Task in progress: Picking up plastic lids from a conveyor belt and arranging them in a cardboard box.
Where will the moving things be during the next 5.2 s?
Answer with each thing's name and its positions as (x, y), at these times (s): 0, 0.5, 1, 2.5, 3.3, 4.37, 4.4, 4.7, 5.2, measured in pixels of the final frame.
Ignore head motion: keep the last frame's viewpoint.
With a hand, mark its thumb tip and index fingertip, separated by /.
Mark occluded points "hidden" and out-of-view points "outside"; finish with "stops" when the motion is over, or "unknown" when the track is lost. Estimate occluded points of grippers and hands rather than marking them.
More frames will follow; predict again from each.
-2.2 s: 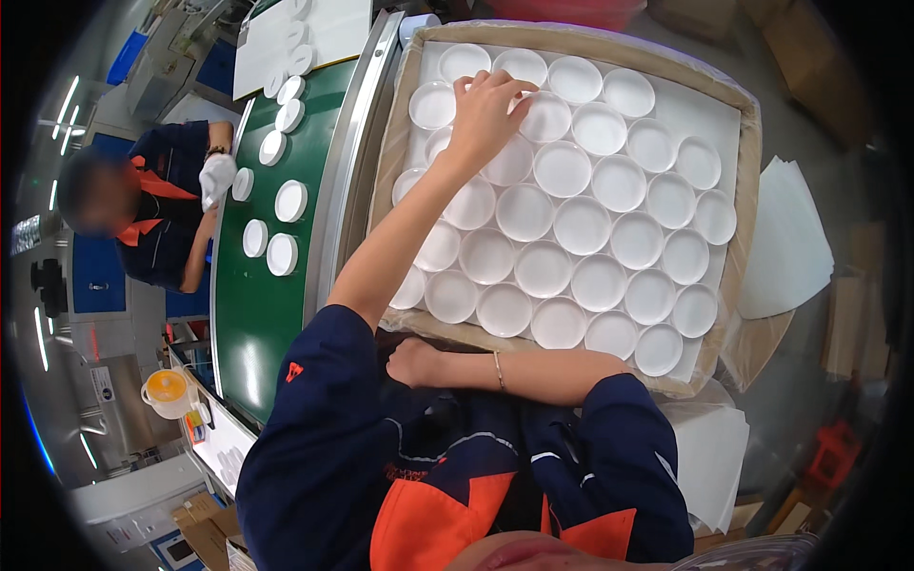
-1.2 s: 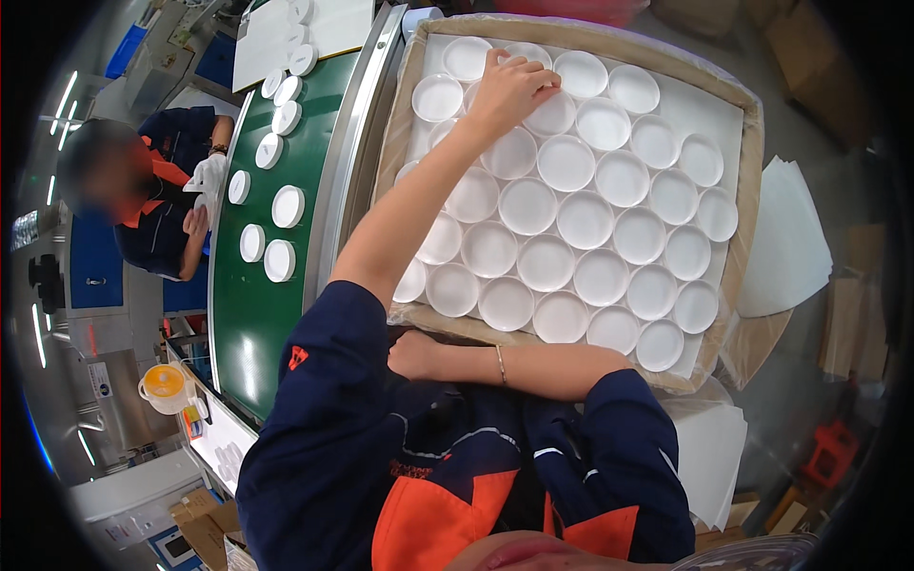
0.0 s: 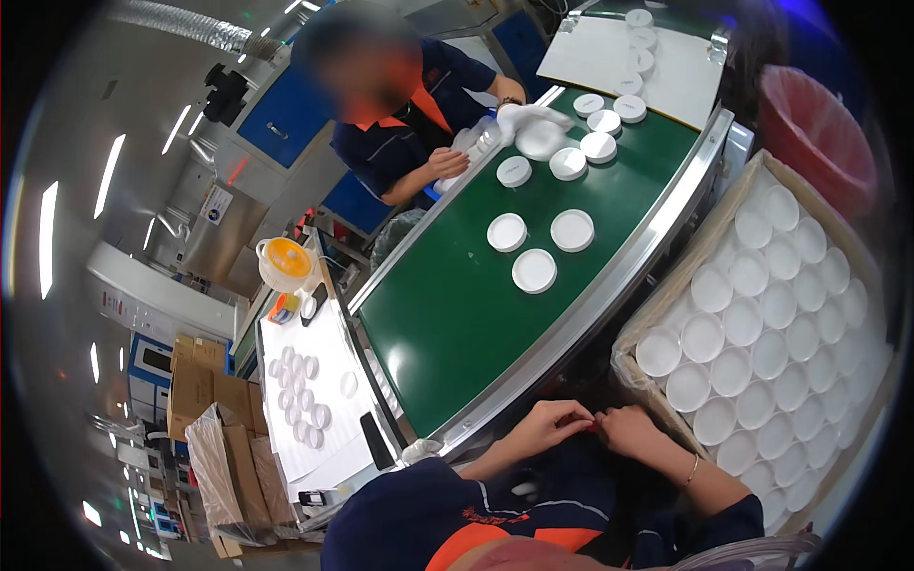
white plastic lid: (507, 231) (507, 231) (494, 237) (487, 254) (473, 262) (467, 271) (467, 271) (467, 273) (462, 277)
white plastic lid: (534, 270) (534, 270) (534, 270) (534, 270) (534, 270) (534, 270) (534, 270) (488, 315) (486, 317)
left hand: (585, 420)/(587, 419) (518, 262)/(502, 235) (514, 261)/(495, 239) (494, 246)/(490, 247) (391, 273)/(390, 260) (490, 298)/(478, 264) (491, 298)/(478, 264) (494, 299)/(477, 270) (486, 303)/(474, 283)
right hand: (603, 433)/(605, 424) (586, 440)/(589, 435) (592, 431)/(594, 425) (595, 437)/(598, 426) (597, 442)/(601, 431) (595, 441)/(598, 429) (595, 440)/(598, 429) (598, 432)/(602, 423) (506, 484)/(538, 293)

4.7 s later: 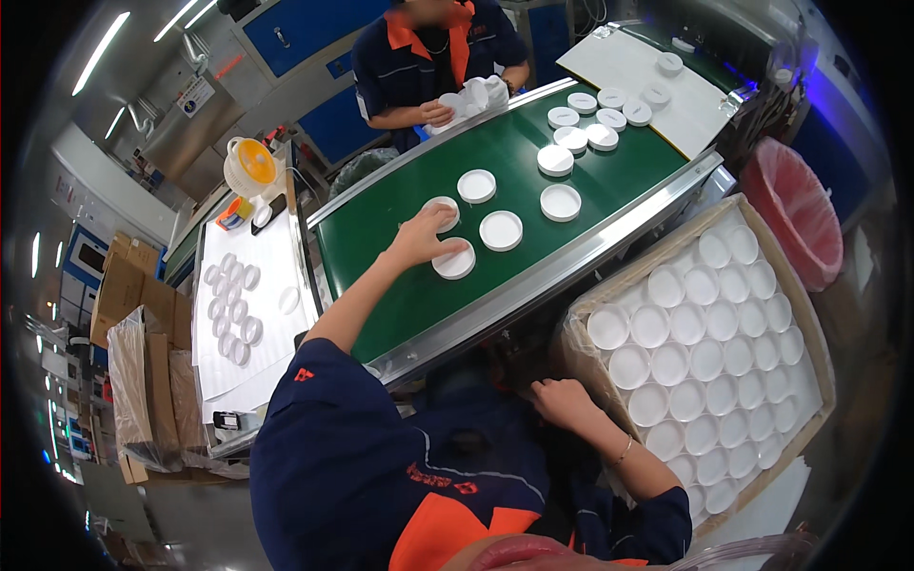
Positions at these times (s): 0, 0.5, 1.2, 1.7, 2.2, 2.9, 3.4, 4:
white plastic lid: (441, 214) (435, 217) (419, 199) (527, 237) (538, 252) (563, 331) (525, 432) (729, 361)
white plastic lid: (454, 258) (450, 261) (410, 220) (445, 205) (455, 218) (523, 342) (519, 411) (608, 322)
left hand: (463, 245)/(451, 214) (453, 248)/(445, 226) (417, 216)/(424, 212) (465, 215)/(500, 208) (473, 230)/(513, 220) (536, 341)/(548, 333) (523, 415)/(521, 407) (607, 322)/(619, 299)
right hand: (534, 399)/(539, 392) (514, 400)/(598, 206) (606, 349)/(582, 300) (564, 364)/(545, 338) (569, 365)/(549, 342) (618, 338)/(607, 319) (532, 424)/(536, 414) (729, 374)/(731, 384)

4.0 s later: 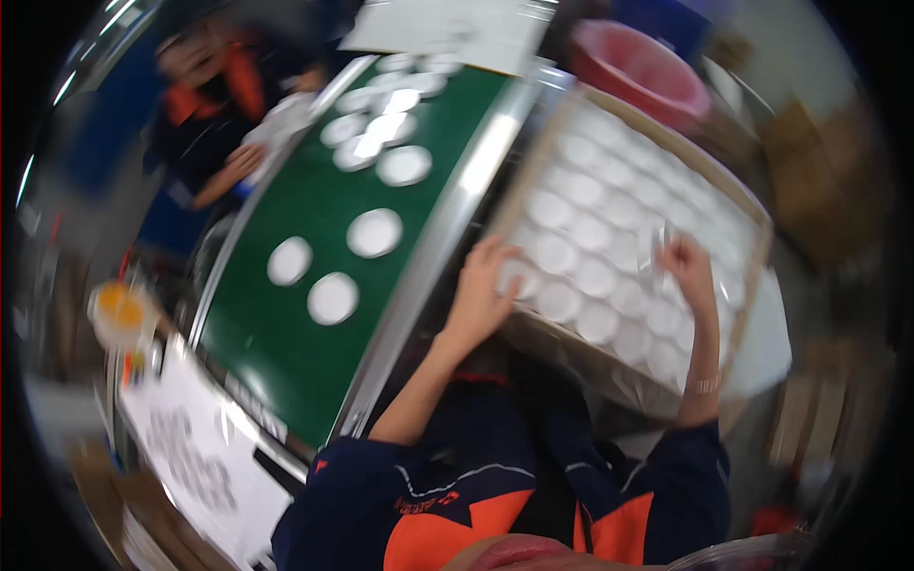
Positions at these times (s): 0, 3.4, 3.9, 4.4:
bunch of three white lids: (333, 264) (335, 307) (334, 308) (337, 315)
large white liner sheet: (764, 335) hidden hidden (803, 261)
left hand: (516, 279)/(516, 252) (342, 314)/(342, 300) (342, 316)/(339, 307) (338, 328)/(339, 317)

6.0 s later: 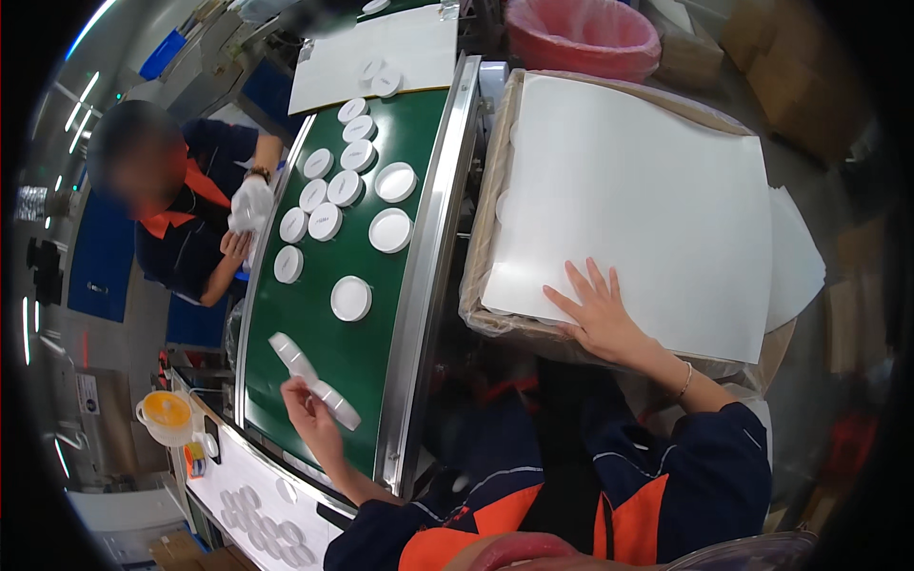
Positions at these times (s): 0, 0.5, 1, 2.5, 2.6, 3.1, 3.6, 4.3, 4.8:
bunch of three white lids: (314, 383) (434, 299) (449, 306) (529, 277) stops
large white liner sheet: (636, 214) (602, 227) (624, 211) (600, 214) stops
bunch of four white lids: hidden (354, 268) (354, 268) (354, 268) (354, 268) (343, 307) (355, 310) (358, 274) (366, 272)
left hand: (316, 396)/(302, 383) (393, 324)/(436, 281) (414, 336)/(451, 286) (526, 331)/(520, 294) (467, 330)/(456, 297) (350, 324)/(335, 301) (362, 322)/(355, 311) (361, 279)/(353, 276) (378, 270)/(383, 237)
right hand: (557, 331)/(542, 294) (553, 320)/(544, 291) (528, 187)/(525, 156) (544, 263)/(533, 229) (548, 269)/(537, 233) (529, 310)/(505, 291) stops

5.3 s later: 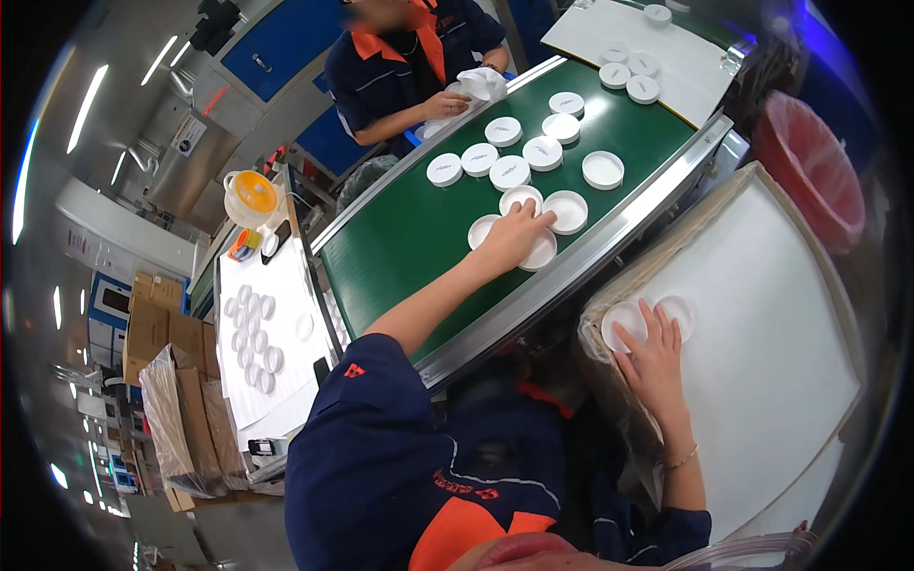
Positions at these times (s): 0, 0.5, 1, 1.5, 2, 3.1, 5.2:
bunch of four white lids: (528, 226) (523, 228) (569, 249) (633, 276) (720, 409) (700, 455) (696, 440)
left hand: (534, 234)/(550, 221) (518, 239)/(540, 223) (521, 246)/(559, 238) (597, 269)/(637, 251) (730, 417)/(743, 408) (673, 443)/(677, 431) (582, 242)/(598, 217)
right hand: (620, 356)/(621, 329) (622, 357)/(624, 328) (685, 321)/(688, 298) (723, 315)/(725, 294) (798, 429)/(809, 415) (710, 485)/(714, 486) (718, 470)/(746, 453)

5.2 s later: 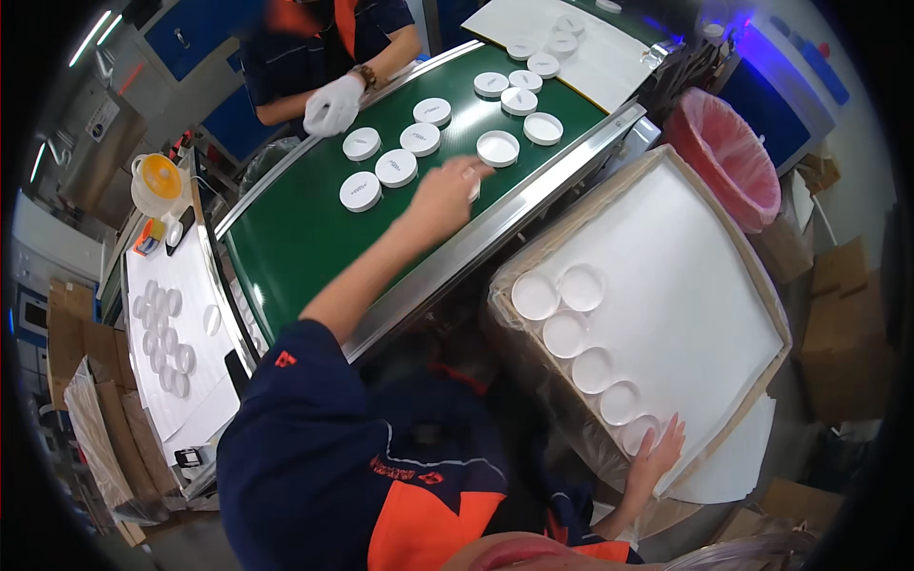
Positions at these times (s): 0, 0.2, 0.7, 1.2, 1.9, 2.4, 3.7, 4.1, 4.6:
bunch of three white lids: (497, 151) (485, 167) (487, 164) (503, 149) (506, 148) (507, 141) (687, 303) (644, 329) (643, 351)
left hand: (490, 218)/(507, 193) (460, 181)/(489, 159) (474, 172)/(482, 164) (492, 153)/(496, 142) (508, 155)/(516, 144) (506, 148)/(511, 137) (682, 313)/(686, 301) (640, 339)/(652, 331) (565, 326)/(582, 298)
right hand: (647, 430)/(673, 413) (650, 433)/(670, 421) (657, 435)/(664, 426) (659, 435)/(665, 428) (662, 435)/(668, 429) (662, 438)/(667, 431) (669, 430)/(670, 425) (675, 362)/(693, 345) (667, 379)/(687, 364)

